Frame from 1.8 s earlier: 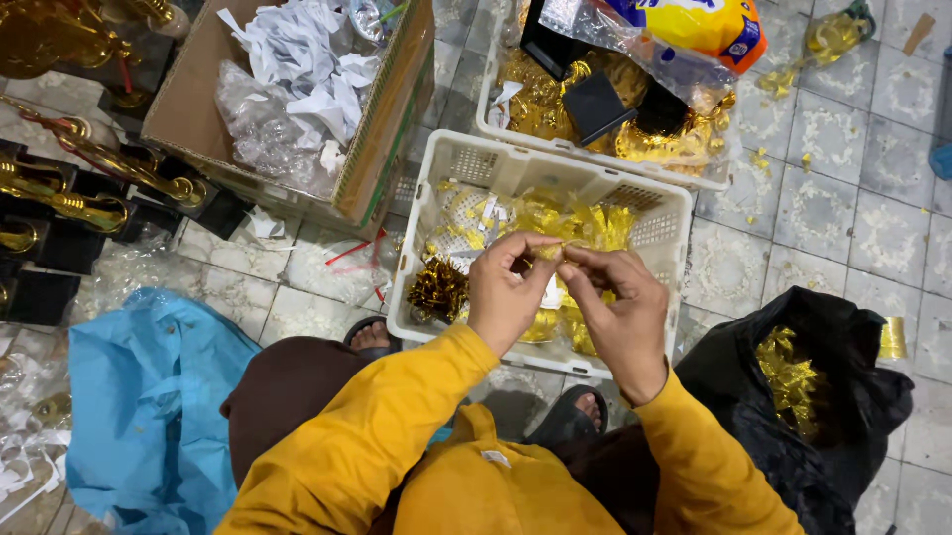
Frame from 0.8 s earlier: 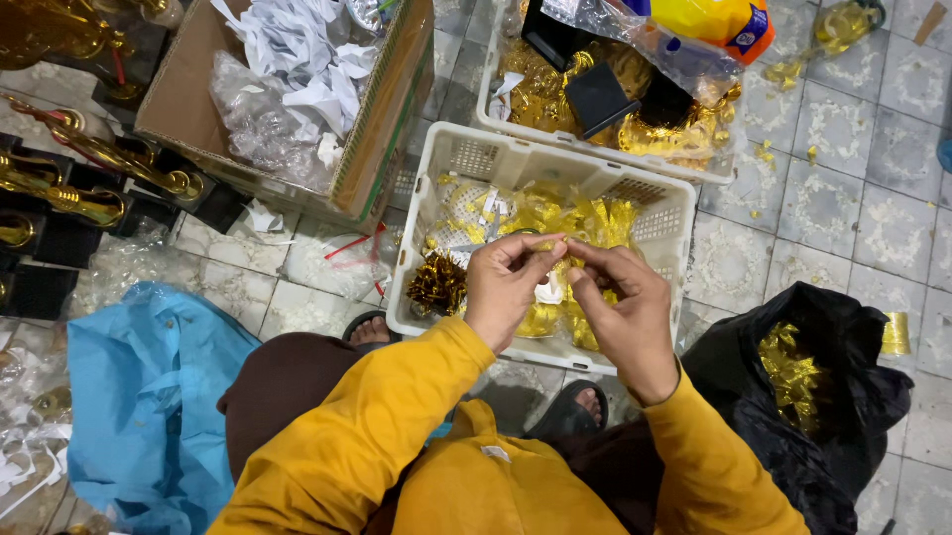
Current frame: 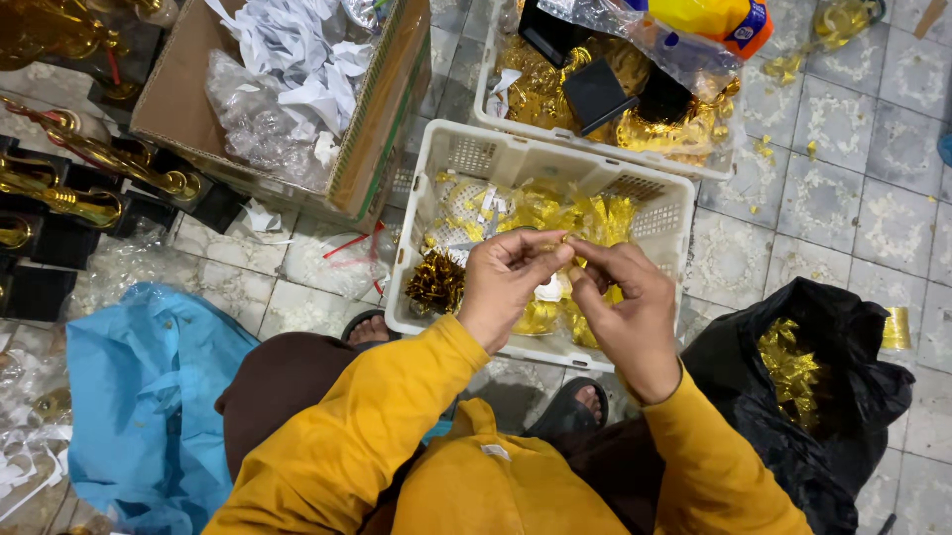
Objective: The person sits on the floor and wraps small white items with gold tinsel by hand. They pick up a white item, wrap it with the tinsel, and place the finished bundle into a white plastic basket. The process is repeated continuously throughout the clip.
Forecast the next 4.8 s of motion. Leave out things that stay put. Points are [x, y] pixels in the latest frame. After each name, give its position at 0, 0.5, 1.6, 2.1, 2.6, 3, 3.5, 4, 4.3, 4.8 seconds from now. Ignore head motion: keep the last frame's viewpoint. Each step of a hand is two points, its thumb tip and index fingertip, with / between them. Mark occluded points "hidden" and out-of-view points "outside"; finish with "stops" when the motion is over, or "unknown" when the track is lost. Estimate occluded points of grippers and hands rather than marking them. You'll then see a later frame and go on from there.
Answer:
gold ribbon strip: [567, 242] [553, 218] [566, 267] [558, 263] [550, 266] [545, 262] [553, 264] [557, 264] [570, 275] [567, 302]
left hand: [573, 249]/[565, 232] [534, 215]/[532, 199] [559, 274]/[567, 261] [555, 252]/[554, 243] [546, 257]/[549, 247] [543, 263]/[547, 250] [550, 254]/[550, 244] [544, 244]/[547, 234] [554, 259]/[558, 248] [558, 297]/[558, 277]
right hand: [574, 271]/[570, 241] [582, 267]/[604, 225] [589, 256]/[582, 249] [560, 284]/[568, 276] [559, 288]/[556, 293] [550, 295]/[550, 296] [551, 293]/[552, 292] [566, 282]/[564, 284] [577, 277]/[573, 275] [561, 289]/[559, 278]

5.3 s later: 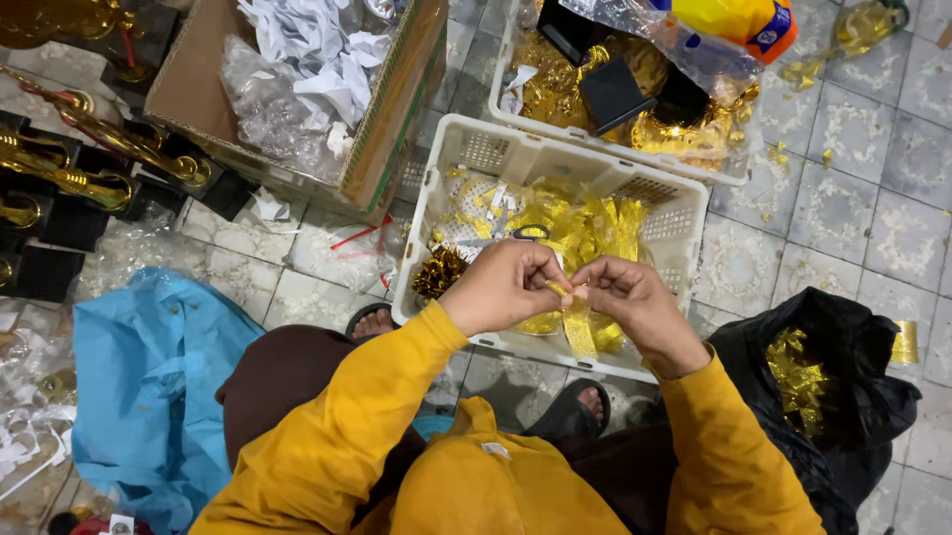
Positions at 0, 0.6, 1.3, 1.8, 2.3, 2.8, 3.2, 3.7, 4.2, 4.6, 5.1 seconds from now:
gold ribbon strip: [574, 309] [569, 305] [565, 311] [579, 275] [582, 247] [574, 246] [570, 257] [567, 265] [580, 282] [593, 292] [609, 293]
left hand: [566, 302]/[568, 292] [561, 301]/[556, 283] [567, 315]/[573, 309] [566, 269]/[568, 266] [563, 248]/[566, 246] [568, 249]/[566, 240] [567, 252]/[570, 249] [564, 248]/[562, 249] [580, 282]/[577, 284] [572, 284]/[586, 280] [601, 320]/[601, 310]
right hand: [570, 292]/[570, 282] [565, 290]/[563, 279] [573, 282]/[573, 271] [611, 280]/[596, 255] [632, 248]/[613, 236] [588, 262]/[589, 257] [581, 266]/[593, 266] [571, 272]/[578, 269] [594, 269]/[590, 264] [613, 273]/[613, 266] [629, 282]/[630, 273]

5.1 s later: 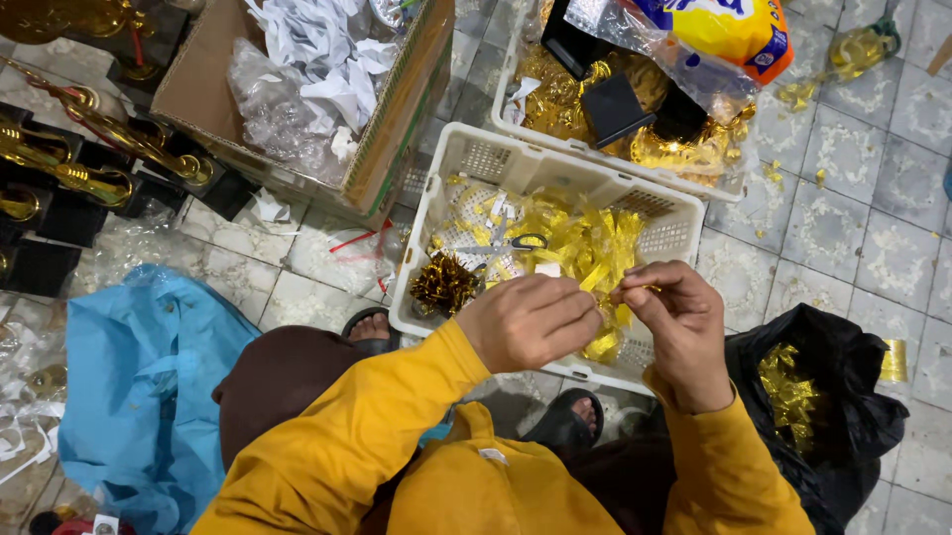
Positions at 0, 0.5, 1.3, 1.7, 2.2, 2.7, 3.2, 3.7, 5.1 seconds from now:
gold ribbon strip: [610, 302] [582, 267] [570, 289] [584, 295] [582, 294] [581, 294] [577, 298] [577, 293] [580, 302]
left hand: [603, 328]/[603, 318] [563, 260]/[558, 256] [557, 291]/[582, 234] [582, 296]/[587, 254] [584, 306]/[584, 275] [584, 310]/[584, 278] [581, 309]/[578, 292] [575, 306]/[575, 291] [578, 295]/[574, 303]
right hand: [630, 292]/[630, 283] [582, 286]/[585, 285] [580, 293]/[585, 294] [599, 300]/[612, 296] [597, 295]/[609, 290] [594, 284]/[602, 282] [593, 284]/[600, 280] [595, 275]/[601, 272] [598, 307]/[592, 306]

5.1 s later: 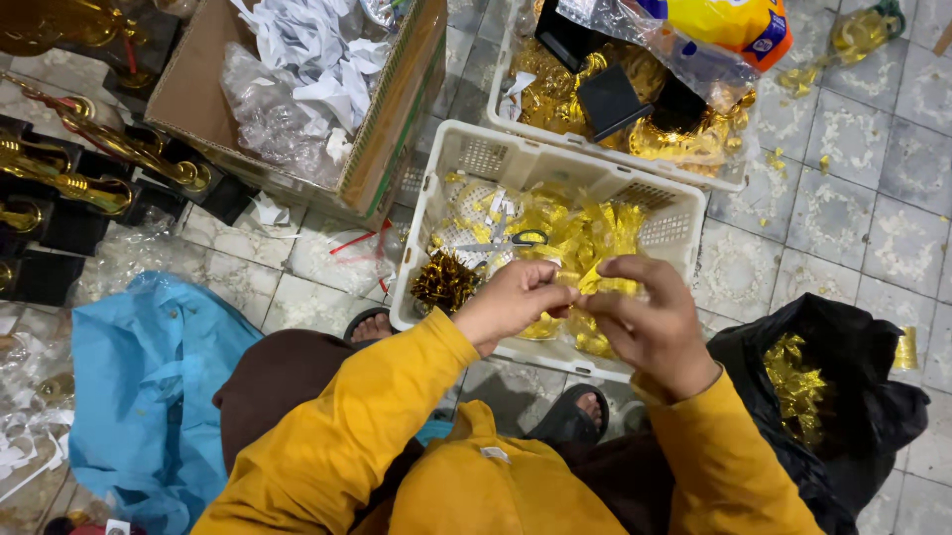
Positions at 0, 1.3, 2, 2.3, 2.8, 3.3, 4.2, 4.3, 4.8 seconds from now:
gold ribbon strip: [577, 299] [563, 372] [587, 311] [587, 321] [572, 330] [581, 322] [584, 331] [579, 334] [580, 319]
left hand: [575, 291]/[571, 299] [564, 351]/[576, 348] [574, 296]/[572, 289] [587, 308]/[584, 308] [562, 312]/[570, 311] [572, 309]/[565, 301] [575, 321]/[572, 313] [574, 317]/[568, 310] [572, 307]/[564, 301]
right hand: [595, 303]/[589, 303] [579, 348]/[578, 339] [626, 293]/[635, 241] [600, 320]/[592, 303] [586, 317]/[592, 320] [588, 311]/[586, 300] [594, 315]/[586, 314] [591, 317]/[585, 315] [588, 303]/[590, 292]

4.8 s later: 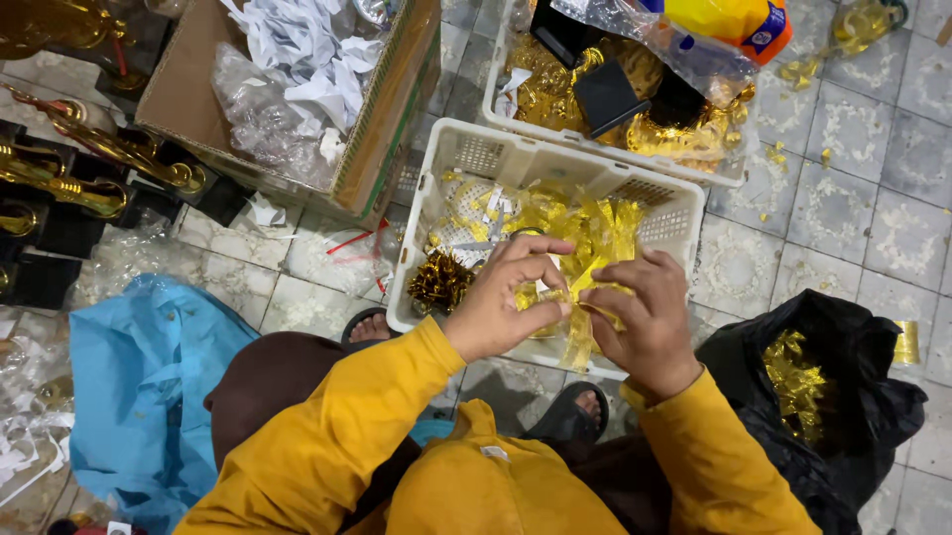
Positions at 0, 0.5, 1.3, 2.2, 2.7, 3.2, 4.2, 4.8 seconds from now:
gold ribbon strip: [576, 318] [581, 324] [577, 326] [577, 325] [580, 311] [570, 288] [577, 297] [576, 297]
left hand: [567, 307]/[560, 300] [573, 316]/[568, 306] [571, 312]/[569, 304] [572, 313]/[567, 304] [571, 313]/[575, 295] [564, 296]/[560, 279] [572, 301]/[571, 294] [566, 299]/[571, 294]
right hand: [584, 302]/[585, 291] [593, 302]/[584, 305] [586, 311]/[586, 303] [587, 305]/[585, 303] [591, 300]/[583, 300] [582, 297]/[591, 269] [588, 298]/[604, 273] [589, 298]/[606, 278]

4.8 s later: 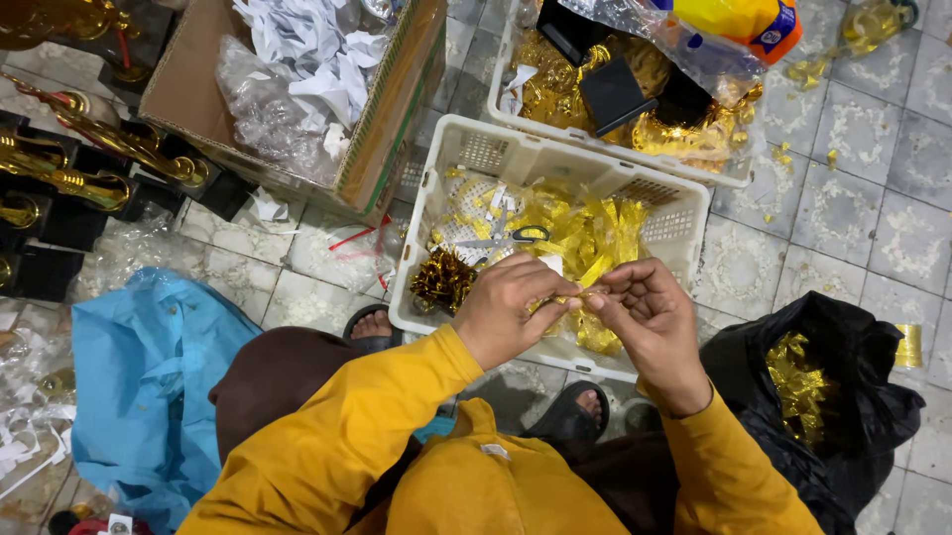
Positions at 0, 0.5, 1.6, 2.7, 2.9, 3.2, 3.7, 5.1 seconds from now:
gold ribbon strip: [580, 297] [587, 285] [589, 302] [582, 304] [581, 310] [577, 306] [571, 330] [787, 366]
left hand: [571, 299]/[575, 294] [574, 293]/[571, 273] [562, 305]/[565, 294] [561, 303]/[563, 292] [560, 312]/[566, 303] [565, 311]/[566, 300] [558, 318]/[561, 312] [575, 301]/[566, 262]
right hand: [593, 298]/[611, 278] [593, 318]/[591, 250] [569, 309]/[578, 311] [580, 312]/[587, 320] [586, 320]/[594, 331] [591, 318]/[593, 326] [576, 343]/[588, 278] [780, 364]/[805, 372]

